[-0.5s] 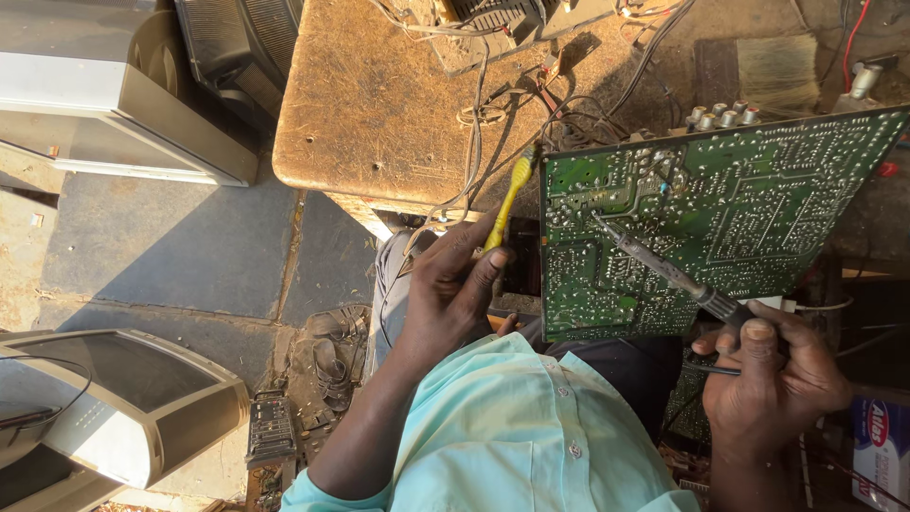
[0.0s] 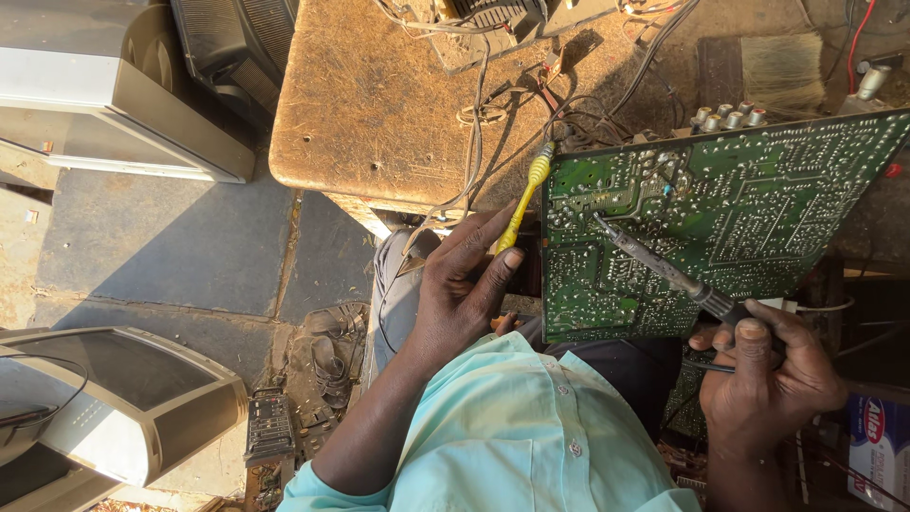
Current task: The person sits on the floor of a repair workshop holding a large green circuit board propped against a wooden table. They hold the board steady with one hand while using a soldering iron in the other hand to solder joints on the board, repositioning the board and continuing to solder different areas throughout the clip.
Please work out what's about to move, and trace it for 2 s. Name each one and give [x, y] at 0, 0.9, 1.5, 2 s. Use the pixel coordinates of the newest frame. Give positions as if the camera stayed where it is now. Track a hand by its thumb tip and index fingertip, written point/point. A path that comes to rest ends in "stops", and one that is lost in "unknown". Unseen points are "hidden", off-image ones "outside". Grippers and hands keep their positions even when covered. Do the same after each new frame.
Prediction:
yellow toothbrush: [523, 201] [528, 204] [569, 227] [575, 229]
soldering iron: [690, 286] [674, 289] [662, 289] [684, 295]
left hand: [518, 256]/[520, 205] [522, 260]/[525, 210] [527, 294]/[548, 235] [519, 323]/[557, 255]
right hand: [747, 318]/[735, 316] [721, 316]/[712, 310] [706, 314]/[698, 306] [736, 328]/[717, 333]

